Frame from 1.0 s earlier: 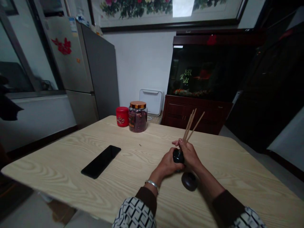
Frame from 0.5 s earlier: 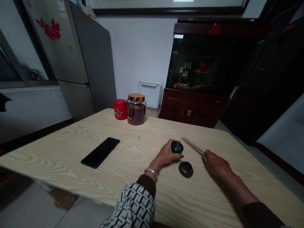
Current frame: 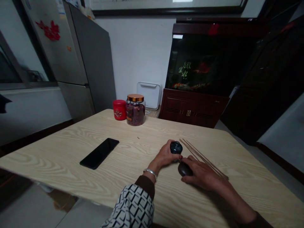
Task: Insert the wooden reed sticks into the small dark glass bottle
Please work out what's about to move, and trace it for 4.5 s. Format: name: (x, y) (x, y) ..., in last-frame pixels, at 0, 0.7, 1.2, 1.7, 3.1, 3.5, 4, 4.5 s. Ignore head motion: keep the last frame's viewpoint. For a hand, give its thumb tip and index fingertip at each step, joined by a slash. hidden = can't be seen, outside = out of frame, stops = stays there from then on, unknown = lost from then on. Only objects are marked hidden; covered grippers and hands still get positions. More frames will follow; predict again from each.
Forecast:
small dark glass bottle: (176, 149) (176, 148) (176, 148) (176, 148) (177, 149) (180, 156) stops
round dark bottle cap: (185, 169) (178, 138) (178, 139) (178, 139) (178, 141) (183, 143) stops
left hand: (182, 158)/(177, 144) (182, 158)/(177, 144) (181, 158)/(178, 145) (182, 158)/(178, 143) (182, 158)/(179, 143) (174, 147)/(165, 147) (169, 76)/(168, 113) (163, 112)/(165, 131)
right hand: (185, 177)/(181, 161) (177, 140)/(182, 138) (174, 143)/(176, 136) (177, 139)/(173, 129) (178, 146)/(174, 137) (197, 138)/(198, 148) (261, 83)/(241, 120) (214, 114)/(204, 138)

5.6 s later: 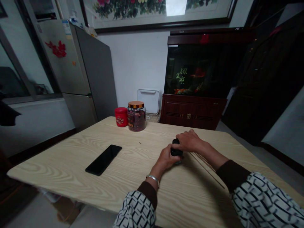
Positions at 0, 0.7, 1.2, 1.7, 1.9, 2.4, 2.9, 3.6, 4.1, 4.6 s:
round dark bottle cap: (177, 142) (178, 143) (193, 163) (182, 170) stops
wooden reed stick: hidden hidden hidden hidden (202, 158) (197, 151) (200, 121) (186, 130) stops
wooden reed stick: hidden hidden hidden hidden hidden hidden hidden hidden (204, 156) (214, 129)
right hand: (174, 146)/(176, 141) (176, 149)/(176, 140) (190, 166)/(194, 158) (198, 162)/(199, 162) (204, 162)/(203, 163) (199, 156)/(198, 157) (191, 130)/(191, 127) (191, 138)/(189, 139) (205, 154)/(205, 157) (213, 133)/(213, 133)

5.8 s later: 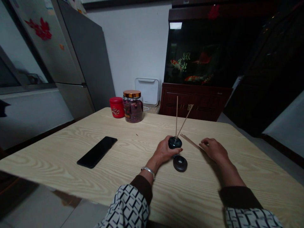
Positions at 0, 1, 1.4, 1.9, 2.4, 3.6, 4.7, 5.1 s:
wooden reed stick: hidden (200, 148) (210, 131) (200, 115) (186, 121) (186, 121) hidden hidden
wooden reed stick: hidden hidden hidden hidden hidden (214, 126) (190, 119) (190, 119)
right hand: (201, 143)/(201, 144) (200, 146)/(201, 148) (214, 127)/(213, 130) (196, 118)/(198, 119) (195, 131)/(194, 133) (213, 127)/(214, 125) (190, 134)/(190, 135) (197, 149)/(196, 150)

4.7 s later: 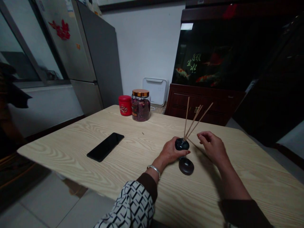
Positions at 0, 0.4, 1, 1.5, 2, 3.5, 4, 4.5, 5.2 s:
small dark glass bottle: (182, 147) (182, 146) (182, 147) (182, 147) (182, 146) (182, 146) (182, 146) (182, 147) (182, 138)
wooden reed stick: hidden (205, 155) (215, 136) (226, 121) (199, 121) hidden hidden hidden hidden
wooden reed stick: hidden hidden (209, 162) (209, 162) hidden (234, 126) (218, 118) (193, 121) hidden
left hand: (190, 153)/(183, 142) (190, 153)/(183, 142) (190, 153)/(183, 141) (190, 153)/(183, 141) (190, 153)/(183, 141) (190, 153)/(183, 141) (190, 153)/(182, 141) (189, 153)/(183, 142) (181, 150)/(173, 133)
right hand: (199, 137)/(198, 138) (205, 153)/(203, 154) (215, 137)/(214, 135) (218, 124)/(221, 124) (193, 128)/(195, 127) (223, 130)/(226, 127) (206, 125)/(207, 123) (188, 132)/(188, 133) (179, 136)/(183, 131)

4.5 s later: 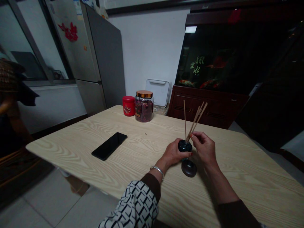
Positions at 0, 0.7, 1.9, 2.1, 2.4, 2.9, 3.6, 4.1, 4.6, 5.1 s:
small dark glass bottle: (185, 148) (184, 140) (204, 147) (204, 147) (204, 147) (190, 145) (182, 144) stops
round dark bottle cap: (189, 168) (189, 168) (189, 168) (189, 168) (189, 168) (189, 168) (189, 168) (189, 168) (199, 139) (186, 135)
bunch of wooden reed sticks: hidden (194, 116) (217, 111) (217, 111) (217, 111) (220, 109) (222, 108) (210, 160) (217, 165) (217, 165)
left hand: (192, 155)/(186, 144) (184, 152)/(176, 134) (210, 88)/(194, 51) (193, 140)/(187, 98) (188, 131)/(185, 102) (182, 145)/(177, 132) (188, 152)/(182, 139) stops
right hand: (191, 134)/(191, 135) (182, 138)/(186, 132) outside (301, 139)/(284, 90) (266, 132)/(252, 102) unknown

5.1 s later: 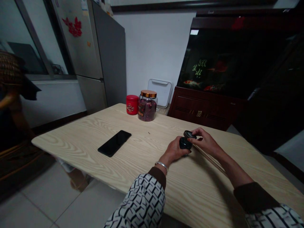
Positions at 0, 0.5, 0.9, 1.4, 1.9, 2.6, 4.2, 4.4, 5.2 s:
left hand: (191, 152)/(185, 139) (190, 152)/(185, 140) (190, 153)/(185, 140) (190, 152)/(185, 140) (190, 152)/(185, 140) (187, 161)/(180, 156) (190, 149)/(183, 136) (192, 151)/(188, 145) (191, 152)/(185, 139)
right hand: (189, 138)/(192, 134) (185, 138)/(187, 132) (191, 140)/(184, 131) (185, 133)/(185, 124) (188, 141)/(184, 129) (202, 155)/(200, 166) (187, 134)/(192, 133) (179, 135)/(189, 135) (183, 135)/(189, 134)

